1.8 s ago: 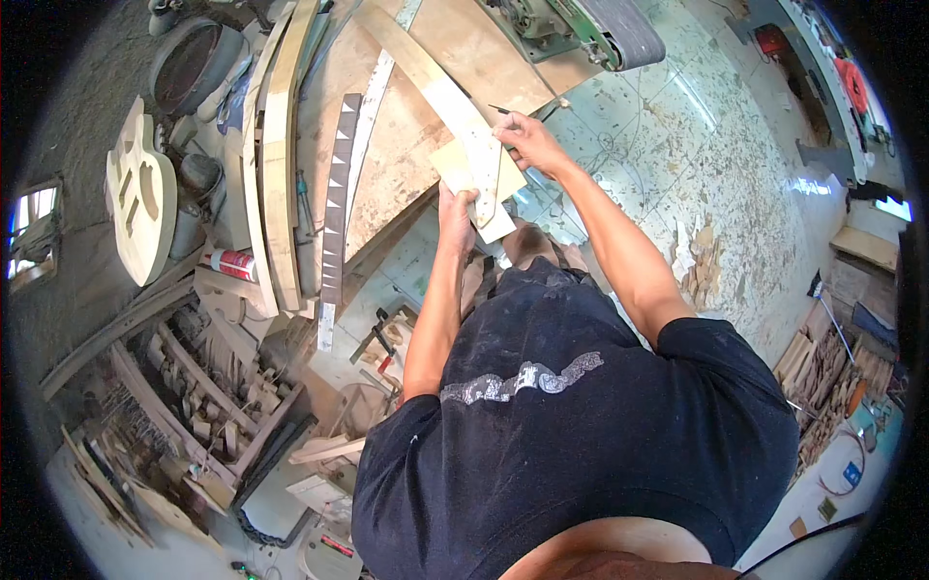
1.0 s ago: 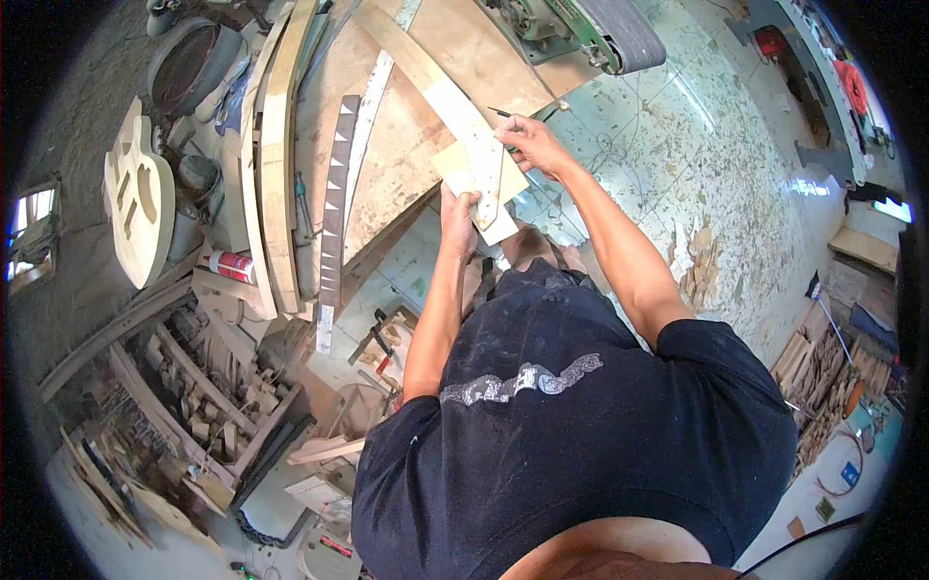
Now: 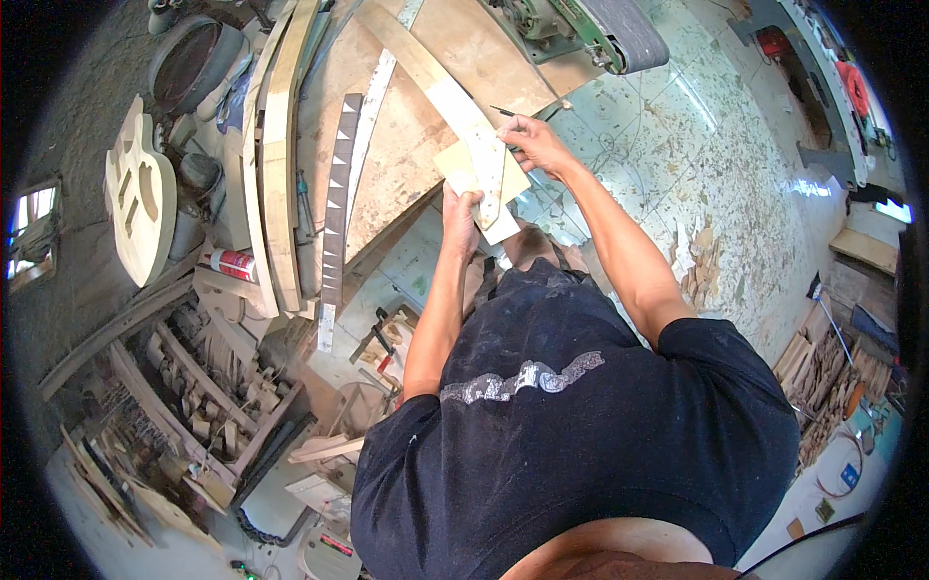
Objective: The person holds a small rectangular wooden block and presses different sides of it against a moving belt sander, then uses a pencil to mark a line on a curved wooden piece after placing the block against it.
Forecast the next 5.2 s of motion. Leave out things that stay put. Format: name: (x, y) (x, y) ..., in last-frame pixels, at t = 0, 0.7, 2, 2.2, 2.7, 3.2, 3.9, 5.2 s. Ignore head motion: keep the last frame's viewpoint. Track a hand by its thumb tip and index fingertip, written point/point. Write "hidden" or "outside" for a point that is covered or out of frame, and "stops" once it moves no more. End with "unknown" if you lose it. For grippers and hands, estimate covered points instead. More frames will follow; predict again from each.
small rectangular wooden block: (470, 186) (468, 188) (442, 216) (443, 213) (420, 231) (427, 242) (429, 219) (526, 211)
long wooden guitar neck blank: (437, 84) (436, 85) (397, 100) (404, 94) (447, 83) (454, 87) (422, 99) (432, 102)
white headstock template: (488, 174) (486, 174) (429, 189) (440, 186) (407, 203) (418, 219) (413, 213) (400, 175)
left hand: (479, 196)/(467, 166) (476, 198)/(465, 168) (428, 219)/(441, 188) (435, 215)/(443, 188) (406, 231)/(418, 204) (416, 242)/(426, 217) (403, 220)/(431, 185) (403, 166)/(397, 160)
right hand: (501, 136)/(501, 137) (501, 132)/(505, 143) (445, 191)/(440, 148) (460, 185)/(450, 148) (510, 162)/(486, 138) (511, 160)/(484, 141) (469, 167)/(460, 140) (533, 185)/(523, 176)

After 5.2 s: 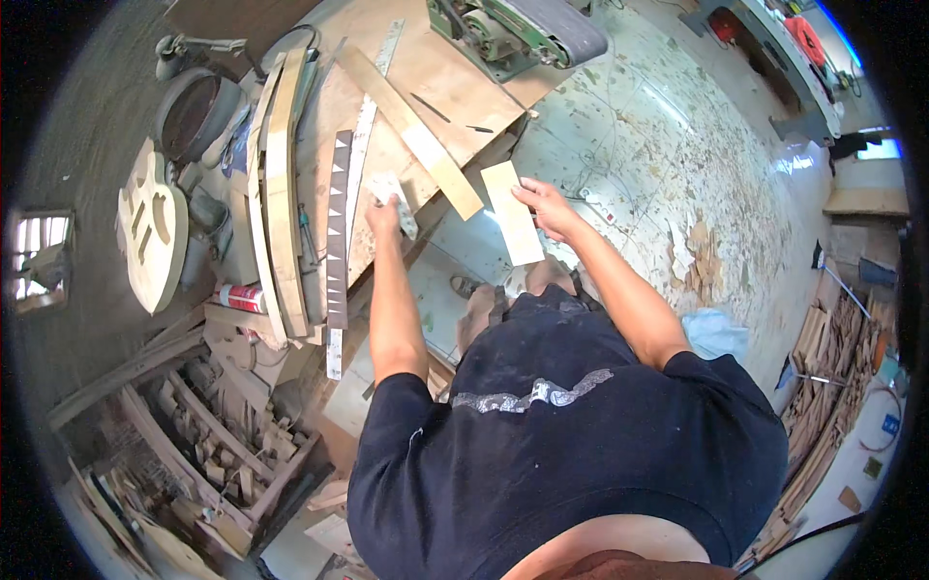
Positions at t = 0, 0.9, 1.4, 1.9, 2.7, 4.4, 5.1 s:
small rectangular wooden block: (512, 213) (575, 211) (553, 182) (573, 183) (541, 7) outside outside
left hand: (396, 195)/(390, 191) (585, 226)/(575, 218) (554, 194)/(550, 192) (568, 198)/(559, 186) outside outside outside
right hand: (513, 186)/(505, 183) (589, 190)/(576, 193) (684, 246)/(675, 249) (679, 206)/(672, 206) (556, 11)/(560, 7) outside (537, 1)/outside

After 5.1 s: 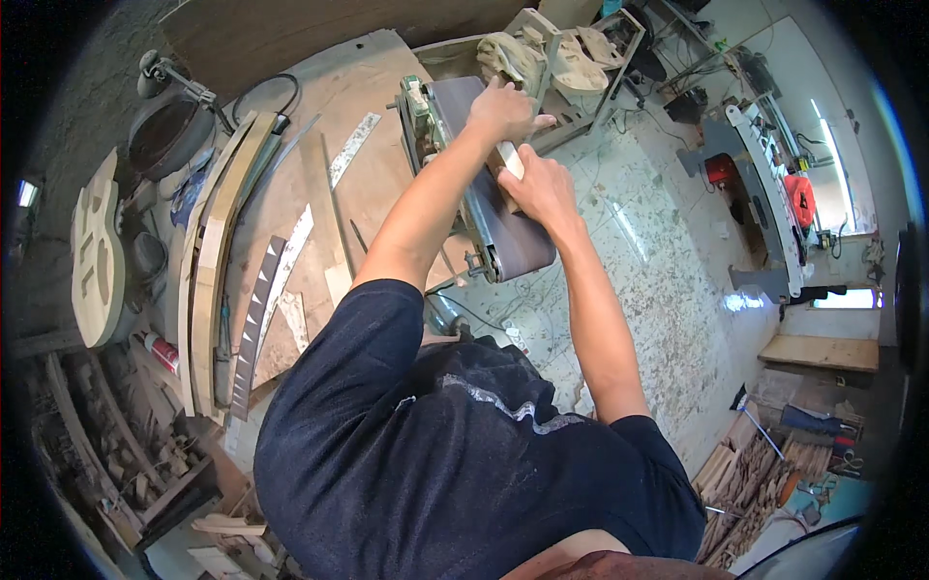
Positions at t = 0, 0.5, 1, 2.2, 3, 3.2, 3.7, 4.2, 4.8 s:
left hand: (553, 124)/(529, 102) (550, 128)/(530, 114) (545, 141)/(527, 124) (555, 142)/(531, 132) (546, 137)/(527, 126) (547, 139)/(527, 127) (537, 136)/(528, 130) stops

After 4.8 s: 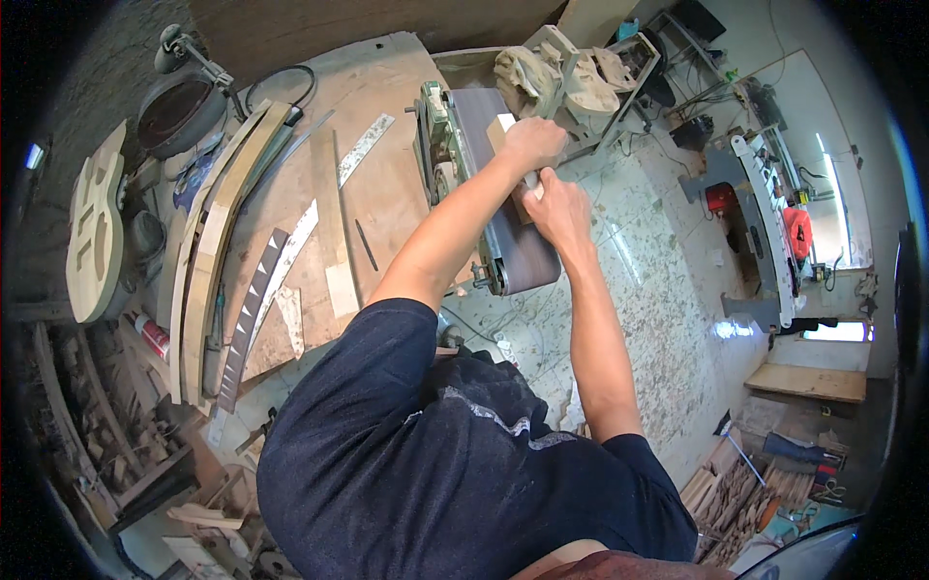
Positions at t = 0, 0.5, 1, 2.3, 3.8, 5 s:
small rectangular wooden block: (523, 170) (524, 169) (524, 171) (510, 171) (622, 185) (515, 169)
left hand: (553, 150)/(545, 149) (552, 153)/(546, 150) (554, 154)/(546, 151) (544, 151)/(535, 138) (573, 93)/(580, 84) (462, 138)/(458, 112)
right hand: (524, 188)/(544, 185) (527, 189)/(545, 186) (531, 195)/(546, 188) (526, 193)/(539, 188) (646, 213)/(616, 219) (504, 149)/(511, 98)

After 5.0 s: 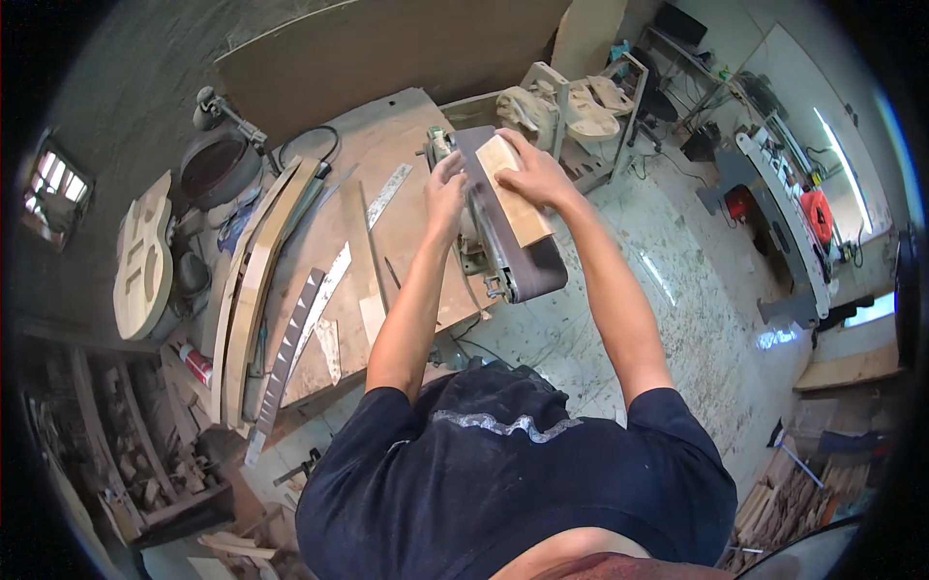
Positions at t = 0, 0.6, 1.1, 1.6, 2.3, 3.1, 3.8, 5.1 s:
small rectangular wooden block: (514, 191) (501, 192) (495, 190) (487, 191) (493, 197) (505, 191) (511, 191) (512, 188)
left hand: (466, 171)/(460, 151) (511, 214)/(473, 197) (509, 210)/(476, 195) (503, 208)/(469, 195) (507, 210)/(479, 193) (514, 210)/(473, 192) (525, 211)/(462, 198) (534, 210)/(464, 196)
right hand: (500, 174)/(501, 130) (481, 169)/(482, 145) (474, 164)/(476, 148) (466, 167)/(464, 147) (470, 168)/(469, 149) (479, 167)/(479, 142) (486, 167)/(486, 141) (489, 165)/(487, 143)

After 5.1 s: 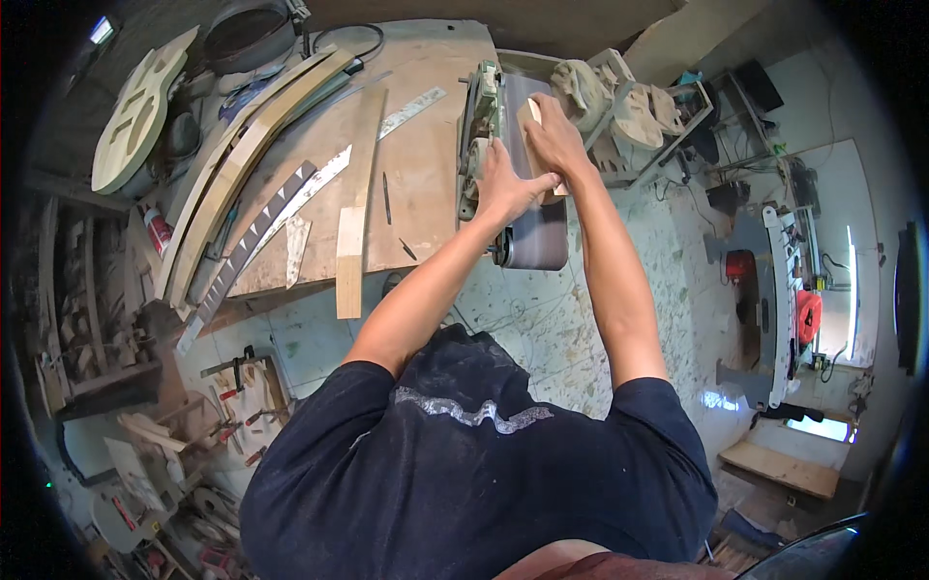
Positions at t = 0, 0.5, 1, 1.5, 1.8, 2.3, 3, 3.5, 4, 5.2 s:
right hand: (530, 119)/(536, 97) (530, 119)/(533, 96) (533, 110)/(539, 94) (543, 104)/(549, 105) (542, 105)/(549, 104) (536, 104)/(542, 98) (531, 104)/(538, 99) (529, 109)/(537, 101) (531, 110)/(538, 104) (538, 110)/(543, 101)

